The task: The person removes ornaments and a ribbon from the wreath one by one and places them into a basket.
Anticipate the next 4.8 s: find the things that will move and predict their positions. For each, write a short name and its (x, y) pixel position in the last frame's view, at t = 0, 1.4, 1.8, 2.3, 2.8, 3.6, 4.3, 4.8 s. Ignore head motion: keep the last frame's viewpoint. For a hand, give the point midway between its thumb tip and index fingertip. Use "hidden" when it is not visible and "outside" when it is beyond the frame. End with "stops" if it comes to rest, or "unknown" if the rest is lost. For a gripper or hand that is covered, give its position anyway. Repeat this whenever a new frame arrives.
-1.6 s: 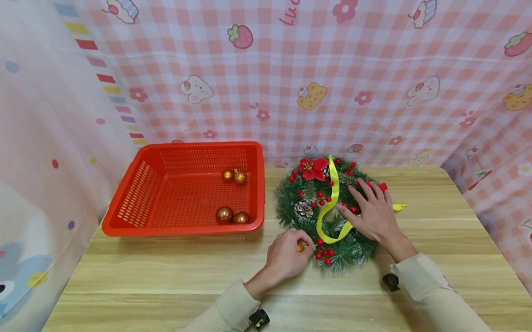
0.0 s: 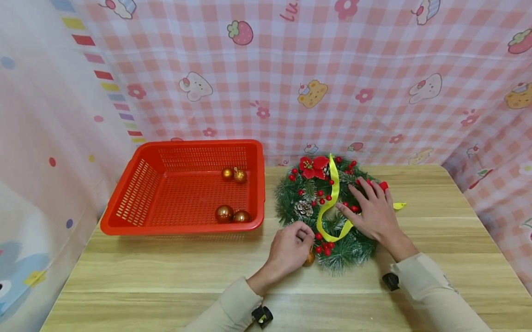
gold glitter ball ornament: (308, 259) (314, 255) (306, 250) (281, 229) (246, 211) (235, 200) (236, 185) (237, 182)
left hand: (310, 233) (318, 228) (310, 224) (285, 203) (249, 186) (232, 184) (246, 182) (265, 191)

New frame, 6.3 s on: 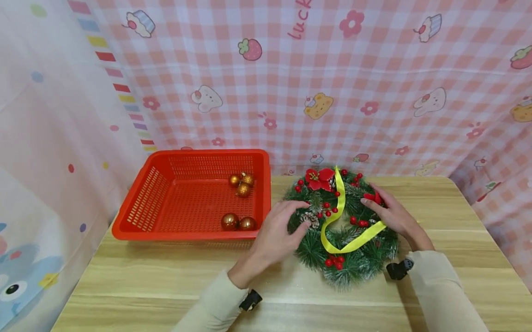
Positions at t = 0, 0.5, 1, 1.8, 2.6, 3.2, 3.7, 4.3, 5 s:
yellow ribbon: (323, 237) (323, 237) (324, 241) (329, 250) (281, 241) (262, 227) (223, 188) (188, 170) (154, 174)
left hand: (306, 212) (336, 235) (330, 235) (326, 245) (281, 236) (261, 219) (218, 184) (168, 162) (127, 155)

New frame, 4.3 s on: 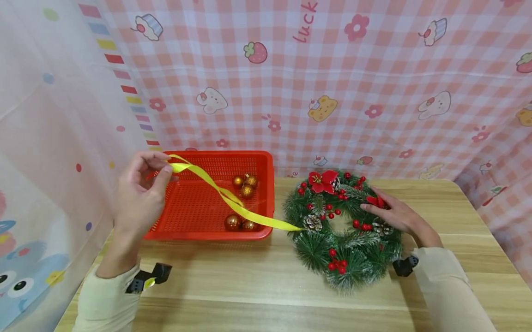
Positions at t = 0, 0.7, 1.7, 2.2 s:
yellow ribbon: (194, 171) (159, 175) (192, 191) (201, 196)
left hand: (174, 163) (134, 156) (179, 174) (194, 179)

